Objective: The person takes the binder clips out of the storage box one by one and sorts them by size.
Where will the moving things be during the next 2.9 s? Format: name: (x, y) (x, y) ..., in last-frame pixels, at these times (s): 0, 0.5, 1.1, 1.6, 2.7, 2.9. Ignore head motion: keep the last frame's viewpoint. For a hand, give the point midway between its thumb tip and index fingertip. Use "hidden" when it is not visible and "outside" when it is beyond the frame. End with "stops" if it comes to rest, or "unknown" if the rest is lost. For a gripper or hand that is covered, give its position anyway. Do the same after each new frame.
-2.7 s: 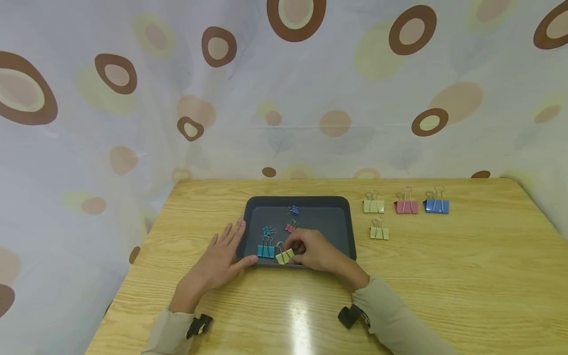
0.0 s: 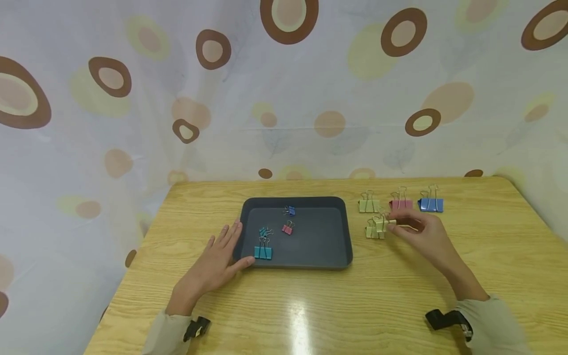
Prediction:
medium yellow binder clip: (384, 225) (401, 230) (410, 233) stops
right hand: (390, 222) (406, 226) (415, 227) (418, 223) (365, 229) (354, 233)

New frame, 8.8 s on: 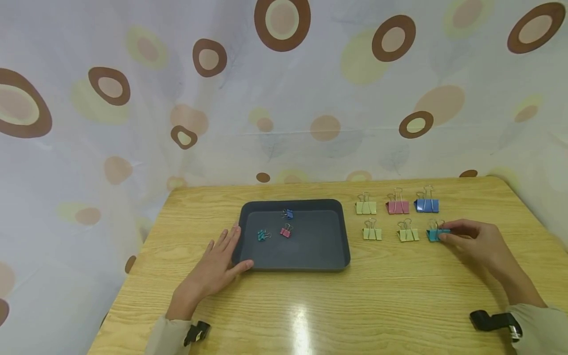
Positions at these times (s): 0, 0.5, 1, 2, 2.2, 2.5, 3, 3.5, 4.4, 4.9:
right hand: (440, 230) (441, 230) (444, 219) (379, 225) (363, 226) (339, 229) (311, 228) (295, 227) (291, 235) (300, 234)

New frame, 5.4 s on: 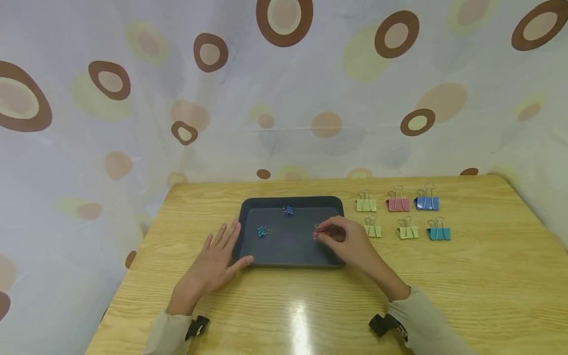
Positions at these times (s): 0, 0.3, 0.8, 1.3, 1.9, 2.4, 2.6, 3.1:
small pink binder clip: (316, 236) (331, 236) (359, 241) (368, 249) (374, 254) (375, 254) (375, 254) hidden
right hand: (323, 233) (337, 234) (362, 238) (371, 245) (376, 250) (381, 242) (373, 238) unknown

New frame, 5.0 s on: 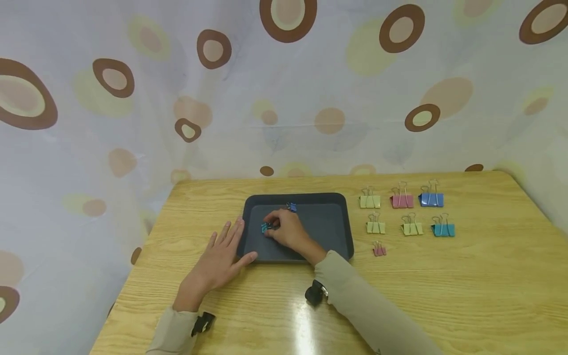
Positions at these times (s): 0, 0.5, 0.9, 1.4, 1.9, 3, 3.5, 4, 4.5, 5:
small teal binder clip: (264, 228) (278, 225) (292, 227) (310, 232) (320, 232) (364, 236) (386, 241) (409, 250) (418, 252) (419, 253)
right hand: (272, 225) (284, 224) (298, 226) (315, 231) (326, 229) (371, 232) (393, 238) (415, 245) (423, 247) (427, 240)

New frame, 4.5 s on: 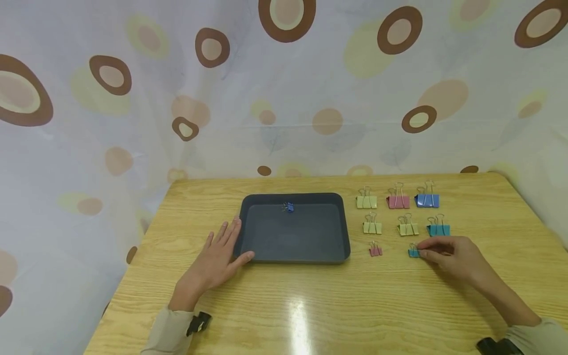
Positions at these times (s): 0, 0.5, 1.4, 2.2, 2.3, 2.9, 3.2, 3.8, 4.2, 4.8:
small blue binder clip: (290, 207) (290, 207) (290, 207) (290, 207) (290, 207) (290, 207) (291, 208) (288, 210) (288, 211) (295, 218)
right hand: (419, 247) (423, 240) (352, 224) (310, 210) (307, 208) (293, 205) (292, 206) (288, 210) (288, 211) (298, 215)

